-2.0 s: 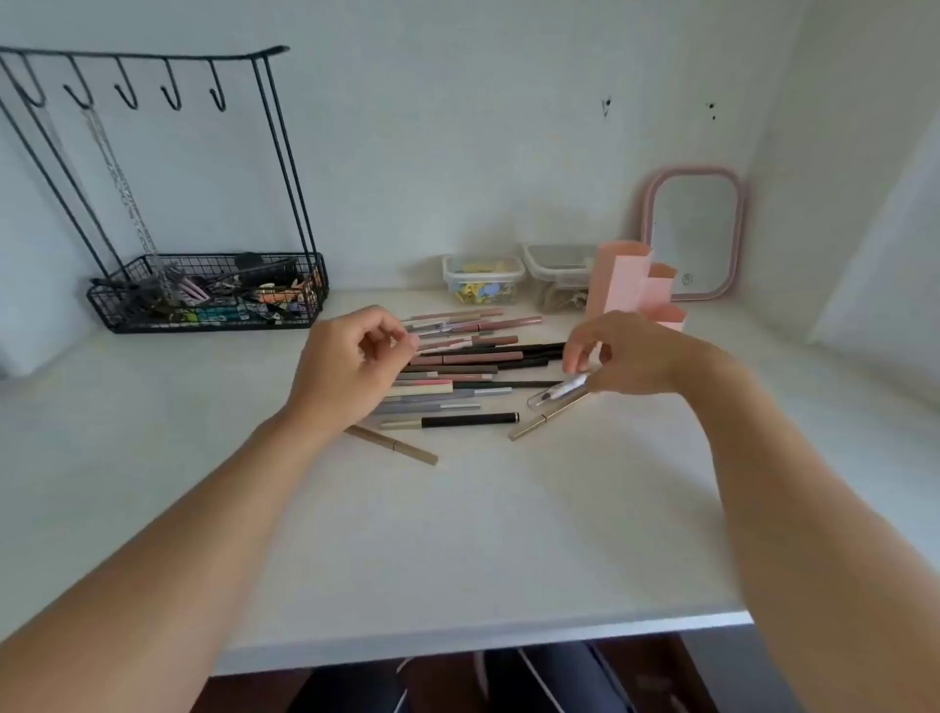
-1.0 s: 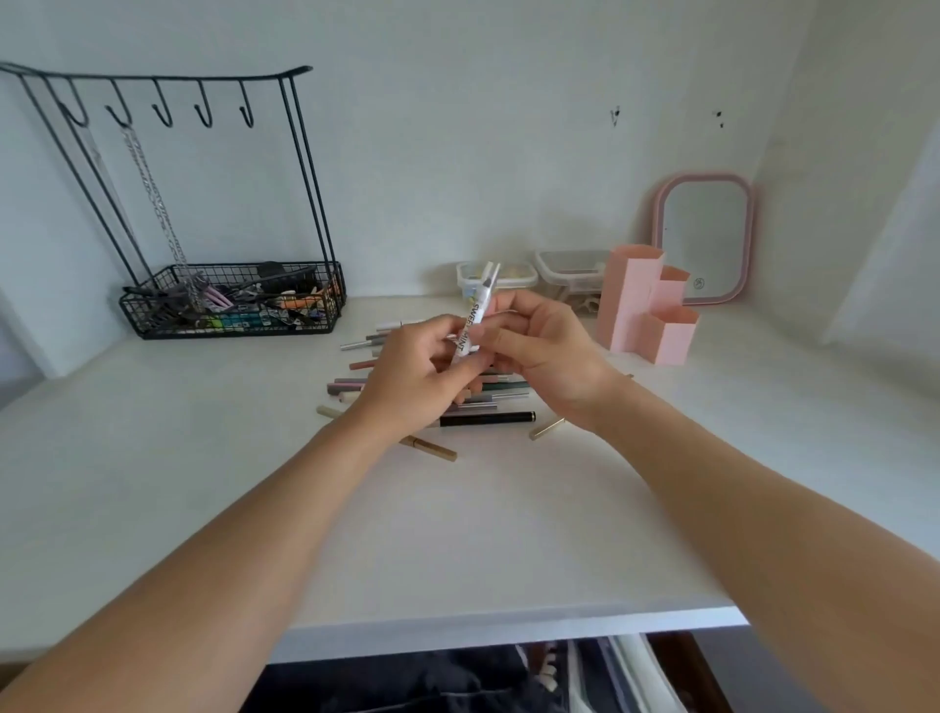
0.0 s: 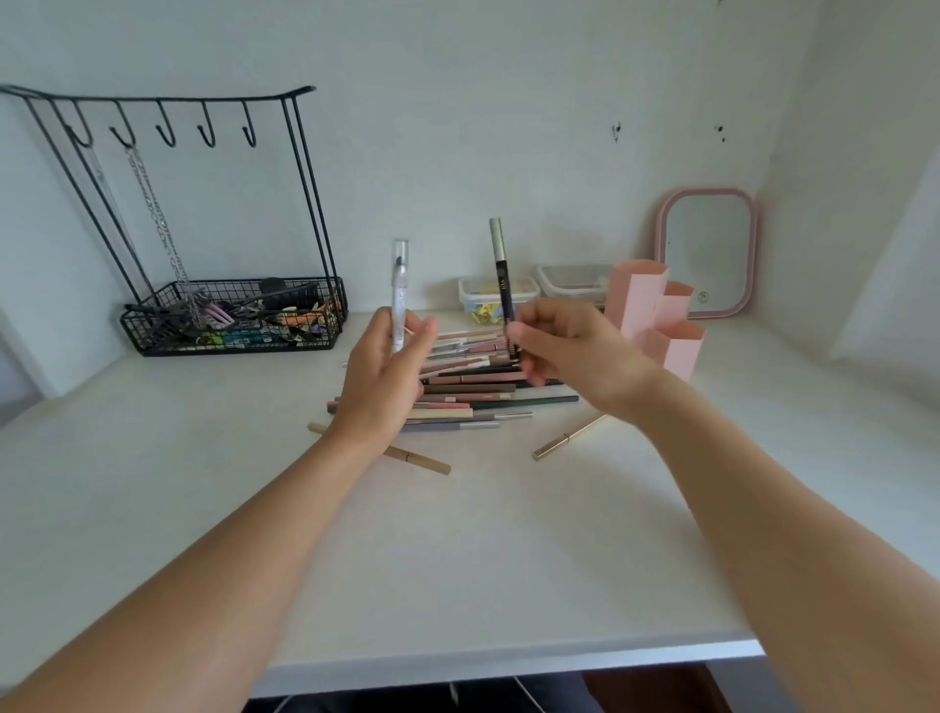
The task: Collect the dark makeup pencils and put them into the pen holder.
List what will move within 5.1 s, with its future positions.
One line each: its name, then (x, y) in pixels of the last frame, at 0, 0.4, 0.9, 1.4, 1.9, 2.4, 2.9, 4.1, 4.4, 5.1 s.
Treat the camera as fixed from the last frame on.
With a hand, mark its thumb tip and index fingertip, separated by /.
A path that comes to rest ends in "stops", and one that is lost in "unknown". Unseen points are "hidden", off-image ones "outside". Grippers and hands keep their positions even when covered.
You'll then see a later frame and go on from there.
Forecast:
white makeup pencil with clear cap: (398, 297) (460, 311) (432, 313) (426, 306) (426, 305) (426, 305) hidden (417, 303) (343, 288) (407, 273)
black makeup pencil with silver cap: (504, 282) (429, 314) (420, 320) (414, 315) (431, 325) (413, 313) (418, 313) (404, 303) (329, 292) (395, 265)
dark green makeup pencil: (524, 401) (514, 402) (504, 403) (505, 393) (461, 294) (397, 313) (429, 294) (392, 289) (311, 283) (384, 260)
gray makeup pencil with silver tip: (473, 418) (473, 418) (473, 418) (473, 418) (473, 418) (473, 418) (445, 437) (377, 324) (382, 311) (394, 281)
gray makeup pencil with silver tip: (441, 426) (441, 426) (441, 426) (441, 426) (441, 426) (441, 426) (441, 426) (441, 426) (401, 434) (486, 417)
left hand: (436, 319)/(426, 339) (453, 333)/(457, 361) (441, 340)/(431, 365) (433, 333)/(428, 358) (464, 333)/(451, 363) (436, 332)/(433, 361) (439, 327)/(430, 356) (433, 318)/(433, 355) (365, 290)/(387, 327) (433, 288)/(424, 327)
right hand: (512, 332)/(515, 343) (446, 377)/(439, 383) (540, 398)/(531, 396) (556, 384)/(555, 386) (473, 353)/(469, 355) (459, 369)/(460, 365) (485, 426)/(490, 420) (431, 377)/(436, 370) (417, 434)/(417, 415) (514, 419)/(509, 409)

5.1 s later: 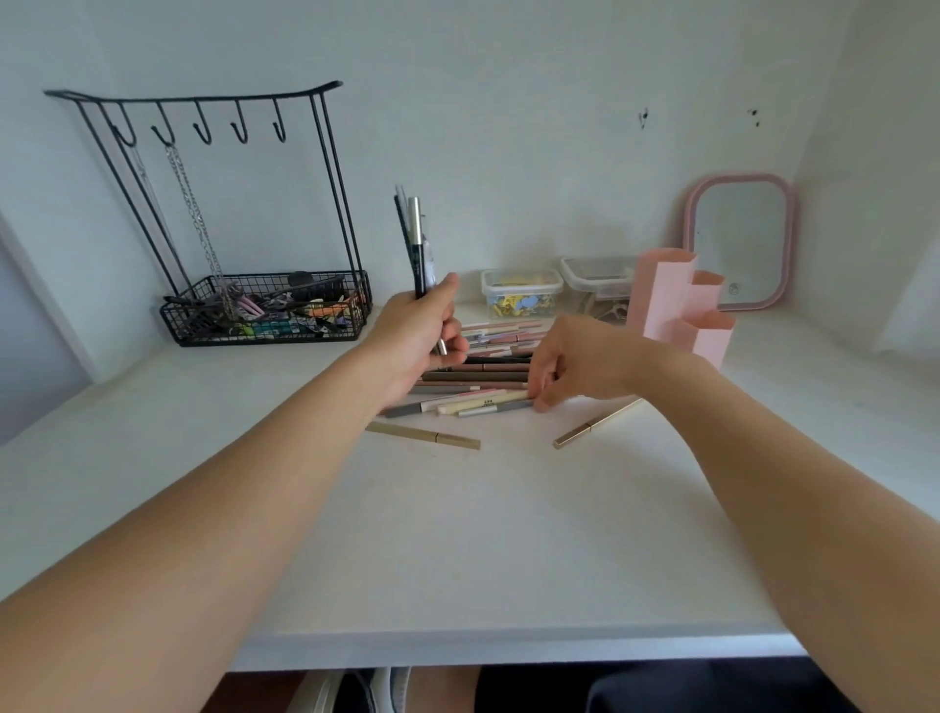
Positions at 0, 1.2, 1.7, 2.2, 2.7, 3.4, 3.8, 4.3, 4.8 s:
white makeup pencil with clear cap: (429, 262) hidden (433, 273) (432, 282) hidden hidden hidden hidden hidden
black makeup pencil with silver cap: (417, 253) (485, 296) (410, 275) (410, 280) (428, 282) (397, 278) (390, 278) (410, 280) (443, 288)
dark green makeup pencil: (407, 247) (476, 282) (410, 258) (413, 265) (416, 273) (384, 263) hidden hidden hidden
gray makeup pencil with silver tip: (507, 406) (487, 271) (472, 272) (458, 273) (443, 275) (405, 265) (405, 266) (419, 270) (461, 277)
dusty pink makeup pencil: hidden hidden (505, 368) (504, 357) (474, 270) (422, 273) (414, 273) (429, 277) (431, 276)
dark brown makeup pencil: hidden hidden (497, 381) (497, 381) (497, 381) (497, 381) (480, 383) (477, 269) hidden
left hand: (455, 276)/(446, 314) (519, 349)/(506, 354) (455, 278)/(461, 323) (467, 294)/(456, 335) (505, 299)/(494, 319) (451, 298)/(440, 321) (449, 292)/(451, 319) (487, 281)/(485, 317) (494, 314)/(492, 341)
right hand: (535, 408)/(530, 398) (481, 333)/(484, 335) (548, 353)/(546, 353) (550, 353)/(547, 356) (485, 335)/(479, 335) (523, 366)/(524, 363) (520, 385)/(525, 382) (497, 315)/(487, 325) (475, 352)/(477, 355)

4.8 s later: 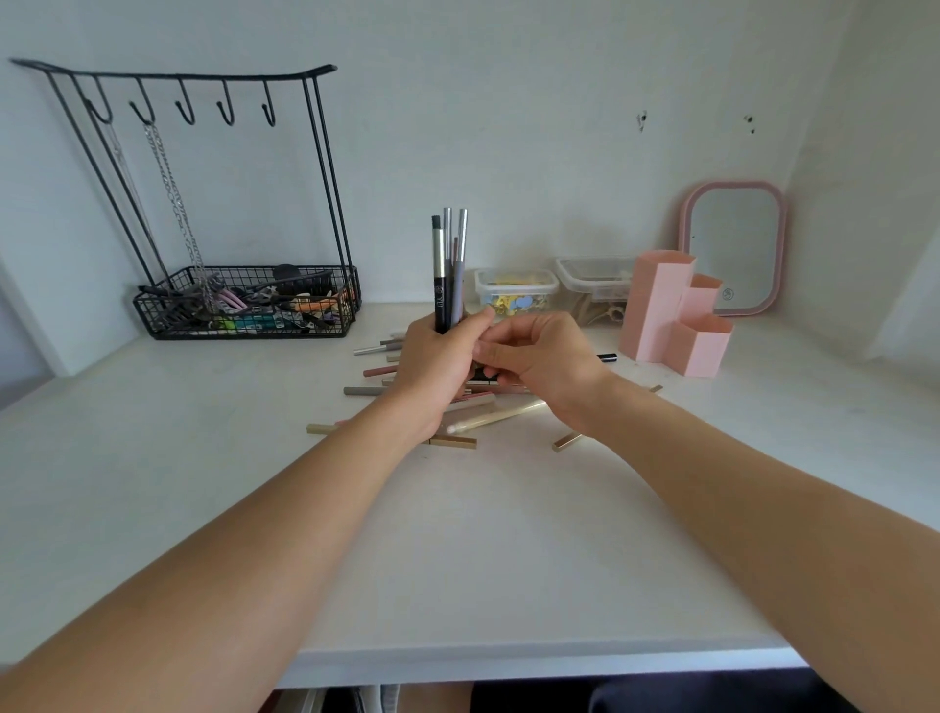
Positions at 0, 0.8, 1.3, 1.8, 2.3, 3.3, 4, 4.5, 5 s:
black makeup pencil with silver cap: (439, 282) (408, 271) (409, 269) (470, 280) (410, 264) (455, 273) (397, 265) hidden hidden
gray makeup pencil with silver tip: (458, 272) (419, 264) (423, 261) (492, 285) (484, 280) (468, 270) hidden hidden hidden
dusty pink makeup pencil: (428, 269) (430, 268) (434, 269) (484, 274) (430, 271) (472, 283) (415, 260) (424, 266) (455, 279)
black makeup pencil: (520, 367) (521, 366) (523, 299) (493, 277) (439, 255) hidden (429, 257) (444, 258) (474, 272)
black makeup pencil: hidden (522, 374) (522, 374) (520, 374) (519, 374) (490, 283) hidden hidden hidden
black makeup pencil: hidden hidden hidden hidden hidden hidden (540, 371) (530, 367) (508, 291)
left hand: (492, 311)/(490, 338) (466, 299)/(449, 329) (494, 286)/(477, 313) (530, 337)/(511, 322) (474, 285)/(458, 307) (529, 312)/(510, 327) (472, 292)/(448, 305) (479, 290)/(463, 317) (511, 301)/(506, 329)
right hand: (471, 350)/(474, 353) (563, 372)/(557, 372) (538, 323)/(541, 325) (492, 329)/(490, 329) (542, 358)/(542, 363) (494, 318)/(491, 320) (567, 348)/(557, 349) (561, 364)/(555, 362) (513, 296)/(511, 300)

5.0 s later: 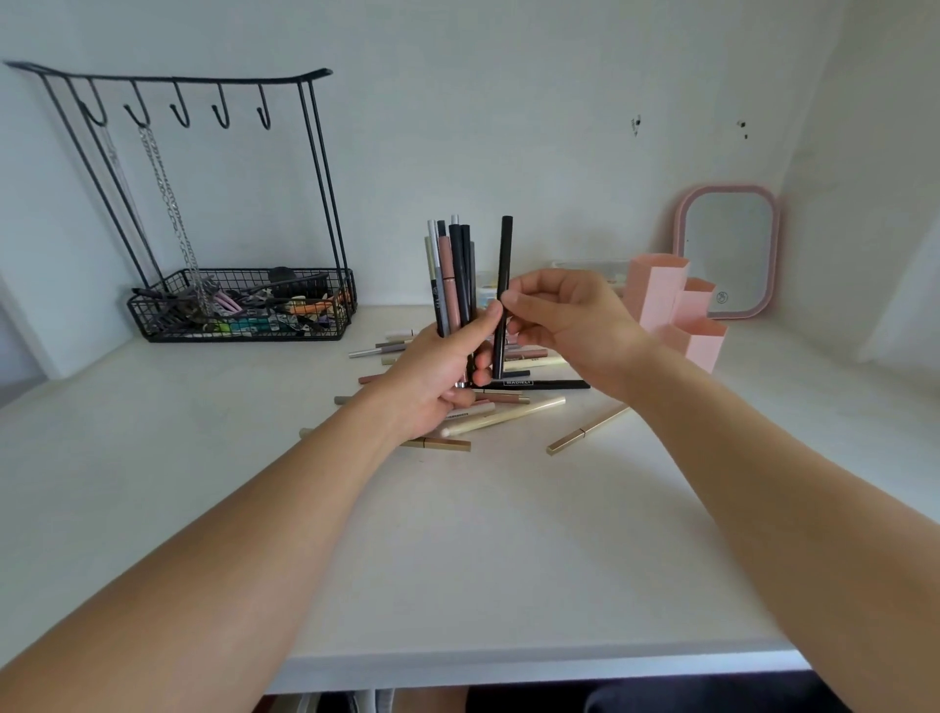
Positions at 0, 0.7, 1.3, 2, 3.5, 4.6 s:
black makeup pencil with silver cap: hidden (452, 285) (415, 272) (439, 279) (400, 276) (421, 276)
dusty pink makeup pencil: (449, 282) (474, 288) (436, 273) (464, 279) (419, 273) (437, 275)
black makeup pencil: (467, 275) (487, 284) (447, 270) (482, 295) (431, 268) (449, 269)
black makeup pencil with white lettering: (524, 384) (524, 384) (514, 382) (504, 284) (440, 267) (460, 269)
cream makeup pencil: (526, 363) (526, 363) (526, 363) (526, 363) (496, 284) (471, 292)
left hand: (506, 304)/(501, 332) (520, 332)/(504, 342) (487, 298)/(471, 321) (513, 310)/(515, 328) (481, 290)/(475, 315) (496, 307)/(492, 318)
right hand: (507, 299)/(505, 303) (495, 311)/(495, 324) (541, 383)/(539, 380) (506, 308)/(505, 306) (514, 326)/(513, 325) (656, 351)/(681, 317)

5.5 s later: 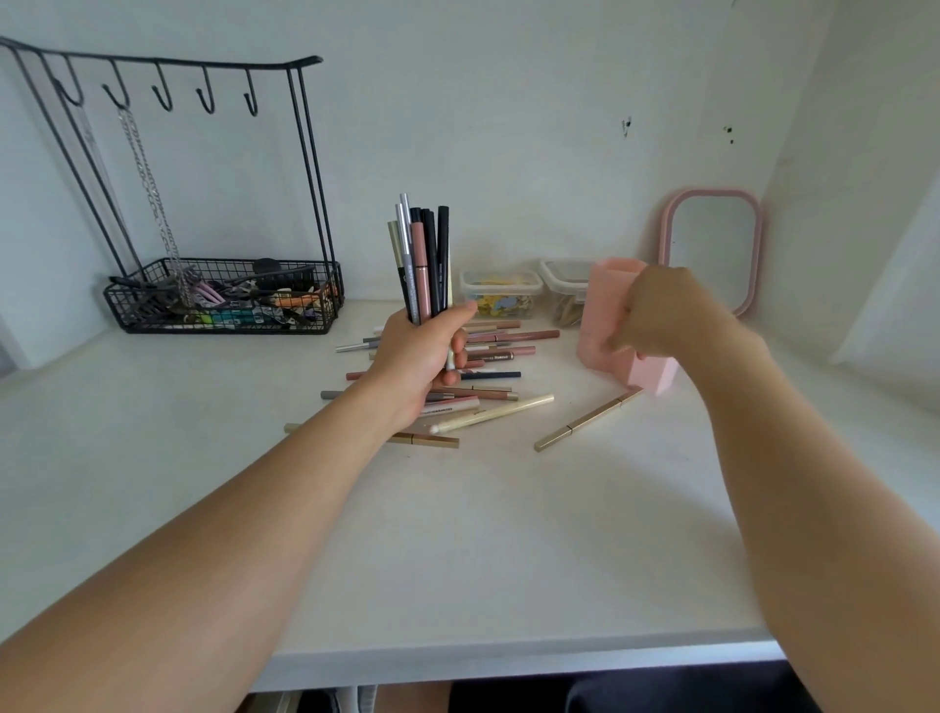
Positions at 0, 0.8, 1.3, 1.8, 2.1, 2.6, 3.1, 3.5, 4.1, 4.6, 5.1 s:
dusty pink makeup pencil: (421, 271) (379, 266) (432, 273) (417, 272) (364, 263) (364, 258) (444, 274) (524, 313) (667, 216) (744, 190) (687, 220)
black makeup pencil: (432, 265) (390, 261) (443, 266) (430, 271) (376, 262) (374, 252) (455, 265) hidden hidden hidden hidden
black makeup pencil with white lettering: (444, 265) (400, 258) (450, 263) (441, 272) (420, 266) (383, 255) (466, 266) hidden hidden hidden hidden
cream makeup pencil: (492, 413) (512, 329) (474, 280) (460, 313) (405, 289) (398, 251) hidden hidden hidden hidden hidden
slim rose gold makeup pencil: (470, 394) (470, 394) (470, 394) (470, 394) (447, 392) (482, 317) (481, 355) hidden hidden hidden hidden
bunch of mostly dark makeup pencils: hidden hidden hidden hidden (382, 281) (380, 270) (450, 287) (524, 307) (669, 240) (731, 209) (686, 234)
left hand: (476, 304)/(467, 315) (451, 280)/(436, 301) (502, 301)/(492, 315) (483, 296)/(479, 314) (431, 302)/(426, 304) (436, 280)/(422, 296) (494, 319)/(484, 323) (528, 360)/(528, 363) (503, 325)/(513, 325) (513, 333)/(519, 336) (507, 330)/(514, 334)
right hand: (608, 345)/(625, 323) (533, 359)/(532, 360) (484, 320)/(479, 323) (474, 323)/(463, 317) (486, 400)/(491, 392) (518, 339)/(534, 356) (480, 343)/(477, 322) (476, 316)/(486, 310) (628, 244)/(637, 239) (692, 209)/(700, 207) (654, 243)/(663, 240)

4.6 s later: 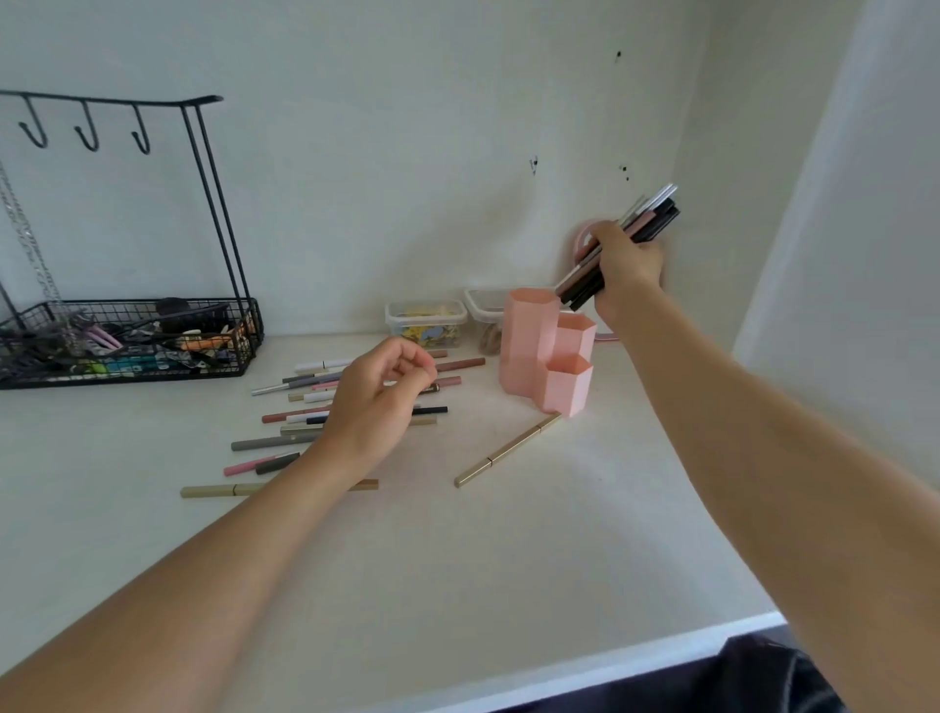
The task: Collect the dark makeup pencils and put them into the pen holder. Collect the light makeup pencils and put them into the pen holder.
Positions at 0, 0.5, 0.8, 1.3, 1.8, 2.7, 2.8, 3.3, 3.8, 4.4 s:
dusty pink makeup pencil: (632, 229) (588, 254) (588, 270) (587, 294) (585, 318) stops
bunch of mostly dark makeup pencils: (620, 247) (586, 269) (592, 280) (592, 304) (579, 313) stops
left hand: (430, 370)/(437, 372) (426, 367)/(433, 370) (425, 367)/(433, 371) (424, 362)/(430, 366) (425, 362)/(425, 369) (307, 356)/(319, 344) (305, 359)/(318, 349) (340, 376)/(343, 360) (348, 391)/(357, 374) (344, 372)/(346, 360)
right hand: (592, 244)/(598, 243) (562, 275)/(570, 272) (564, 291)/(580, 290) (559, 318)/(557, 321) (583, 256)/(634, 229) (366, 337)/(360, 352) (352, 344)/(352, 348) (351, 383)/(362, 400) (400, 385)/(393, 376) (407, 375)/(399, 379)

